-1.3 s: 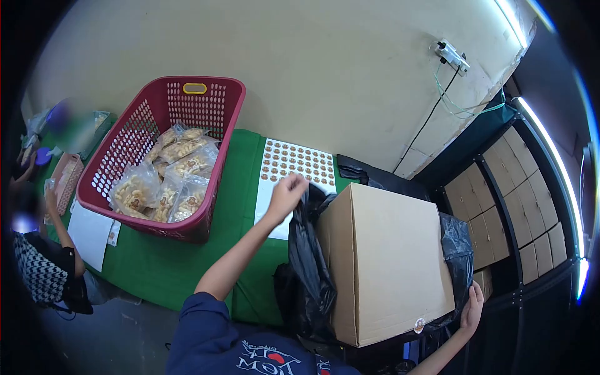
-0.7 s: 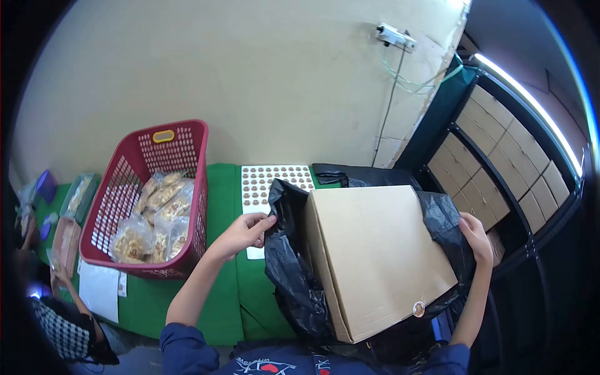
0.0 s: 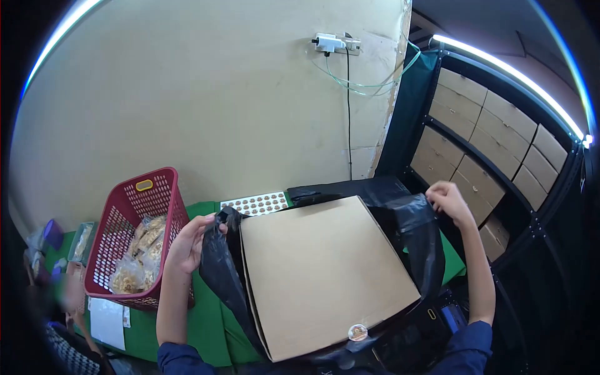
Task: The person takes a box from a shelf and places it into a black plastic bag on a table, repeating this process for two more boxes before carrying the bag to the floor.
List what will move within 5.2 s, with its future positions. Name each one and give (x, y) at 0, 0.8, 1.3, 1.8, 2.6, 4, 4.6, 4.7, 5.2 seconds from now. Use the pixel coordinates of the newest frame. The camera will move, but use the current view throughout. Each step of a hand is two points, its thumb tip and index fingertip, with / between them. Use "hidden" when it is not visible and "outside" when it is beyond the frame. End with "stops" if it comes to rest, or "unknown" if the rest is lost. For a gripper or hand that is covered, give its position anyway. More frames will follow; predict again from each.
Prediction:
black plastic bag: (424, 248) (411, 258) (422, 253) (413, 259) (413, 268) (414, 278) (411, 278) (422, 275) (481, 309)
brown cardboard box with round sticker: (323, 277) (323, 277) (323, 277) (323, 277) (323, 277) (323, 277) (323, 277) (323, 277) (387, 289)
left hand: (207, 217)/(220, 216) (207, 313)/(200, 309) (229, 344)/(196, 325) (269, 369)/outside outside (203, 300)/(213, 284) (267, 286)/(261, 248) (262, 279)/(256, 245) (295, 235)/(304, 210)
right hand: (430, 194)/(430, 198) (341, 223)/(345, 211) (443, 266)/(443, 220) (431, 306)/(439, 308) (448, 268)/(446, 274) (432, 239)/(415, 237) (413, 238)/(399, 239) (428, 227)/(419, 233) (516, 272)/(510, 275)

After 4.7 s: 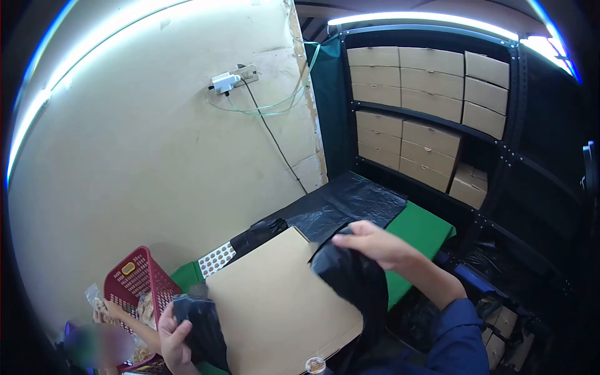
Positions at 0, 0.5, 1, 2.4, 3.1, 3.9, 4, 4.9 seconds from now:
black plastic bag: (358, 279) (438, 297) outside hidden hidden hidden hidden hidden
brown cardboard box with round sticker: (277, 307) (321, 312) (424, 371) hidden hidden hidden hidden hidden
left hand: (191, 324)/(184, 300) (197, 289)/(199, 268) (334, 315)/(346, 296) unknown
right hand: (334, 238)/(329, 246) (455, 258)/(445, 264) unknown

